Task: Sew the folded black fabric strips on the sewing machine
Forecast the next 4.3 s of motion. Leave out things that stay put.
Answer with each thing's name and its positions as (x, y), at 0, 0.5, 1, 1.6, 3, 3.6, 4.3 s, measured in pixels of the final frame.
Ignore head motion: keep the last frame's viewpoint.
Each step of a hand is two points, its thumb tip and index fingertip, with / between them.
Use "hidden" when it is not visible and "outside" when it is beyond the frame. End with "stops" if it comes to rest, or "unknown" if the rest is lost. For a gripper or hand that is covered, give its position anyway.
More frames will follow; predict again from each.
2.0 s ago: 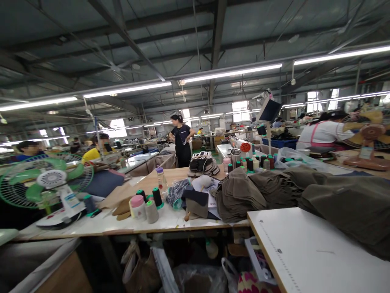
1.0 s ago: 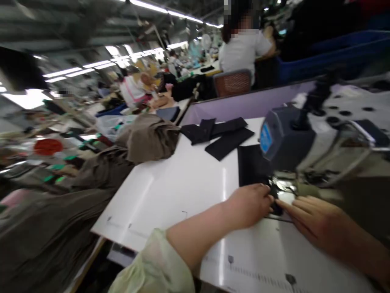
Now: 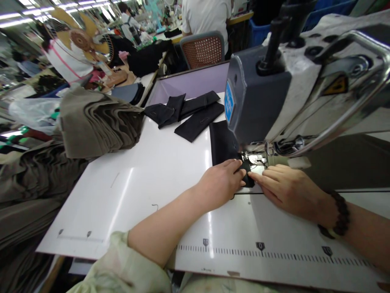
folded black fabric strip: (229, 151) (228, 150) (227, 147) (225, 140) (210, 181) (208, 163) (207, 151)
left hand: (246, 182)/(243, 173) (244, 181)/(243, 172) (240, 183)/(238, 184) (237, 171)/(236, 171) (249, 206)/(249, 199) (241, 182)/(244, 176) (235, 168)/(238, 161)
right hand: (259, 181)/(251, 178) (259, 181)/(251, 176) (259, 186)/(253, 185) (258, 176)/(246, 169) (265, 202)/(258, 203) (259, 181)/(248, 175) (260, 177)/(246, 170)

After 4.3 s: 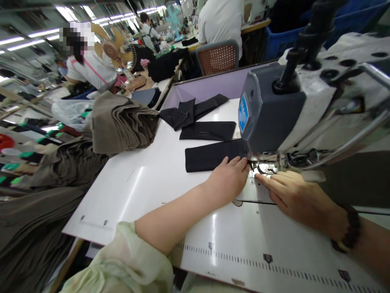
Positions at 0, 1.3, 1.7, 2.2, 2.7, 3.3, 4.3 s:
folded black fabric strip: (217, 155) (240, 164) (237, 156) (238, 152) (237, 153) (234, 146) (219, 182)
left hand: (245, 175)/(248, 168) (256, 187)/(249, 173) (253, 181)/(248, 166) (251, 178)/(248, 164) (249, 180)/(249, 172) (249, 177)/(250, 173) (259, 202)/(248, 199)
right hand: (270, 186)/(256, 177) (265, 204)/(257, 197) (266, 196)/(260, 186) (264, 191)/(257, 182) (264, 194)/(259, 186) (262, 187)/(256, 177) (265, 185)/(255, 174)

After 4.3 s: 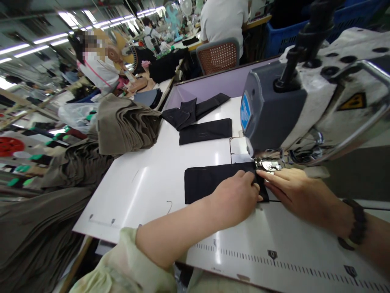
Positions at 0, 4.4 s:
folded black fabric strip: (222, 181) (205, 123)
left hand: (263, 200)/(252, 197) outside/(290, 282)
right hand: (269, 183)/(258, 172) outside

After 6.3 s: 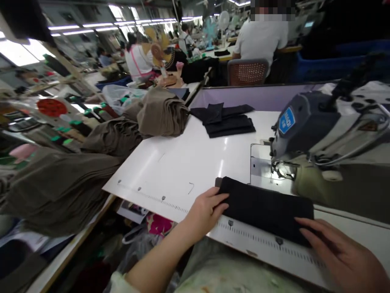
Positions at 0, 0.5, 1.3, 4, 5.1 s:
folded black fabric strip: (266, 210) (261, 206) (257, 204) (266, 208) (255, 205)
left hand: (226, 202)/(230, 195) (224, 195)/(227, 183) (223, 194)/(226, 184) (230, 189)/(232, 188) (251, 212)/(240, 179)
right hand: (304, 236)/(299, 224) (298, 221)/(293, 216) (296, 217)/(289, 212) unknown

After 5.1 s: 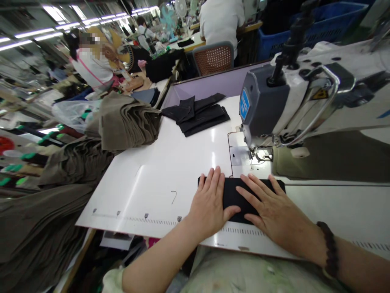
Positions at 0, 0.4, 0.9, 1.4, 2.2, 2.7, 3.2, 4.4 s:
folded black fabric strip: (240, 198) (240, 199) (242, 158) (241, 153) (241, 151) (241, 149) (241, 147) (232, 135)
left hand: (238, 207)/(222, 174) (219, 203)/(222, 187) (245, 165)/(240, 146) (253, 170)/(249, 155) (253, 168)/(250, 154) (252, 167)/(249, 154) (251, 166)/(248, 154) (249, 158)/(247, 160)
right hand: (244, 211)/(237, 189) (245, 209)/(238, 188) (265, 182)/(259, 179) (266, 177)/(258, 172) (264, 174)/(257, 170) (264, 173)/(257, 169) (264, 171)/(257, 166) (262, 170)/(256, 166)

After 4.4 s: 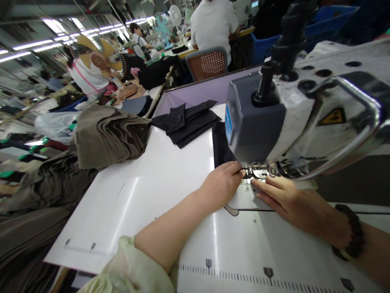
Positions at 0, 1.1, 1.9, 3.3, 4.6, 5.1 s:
folded black fabric strip: (224, 150) (222, 148) (215, 194) (208, 165) (189, 203) (221, 207)
left hand: (244, 178)/(243, 179) (243, 177)/(243, 176) (255, 220)/(254, 209) (241, 178)/(243, 175) (172, 211)/(181, 175) (210, 216)/(215, 199)
right hand: (260, 193)/(253, 186) (260, 193)/(253, 185) (266, 219)/(261, 213) (258, 196)/(252, 183) (275, 197)/(263, 194) (271, 208)/(257, 204)

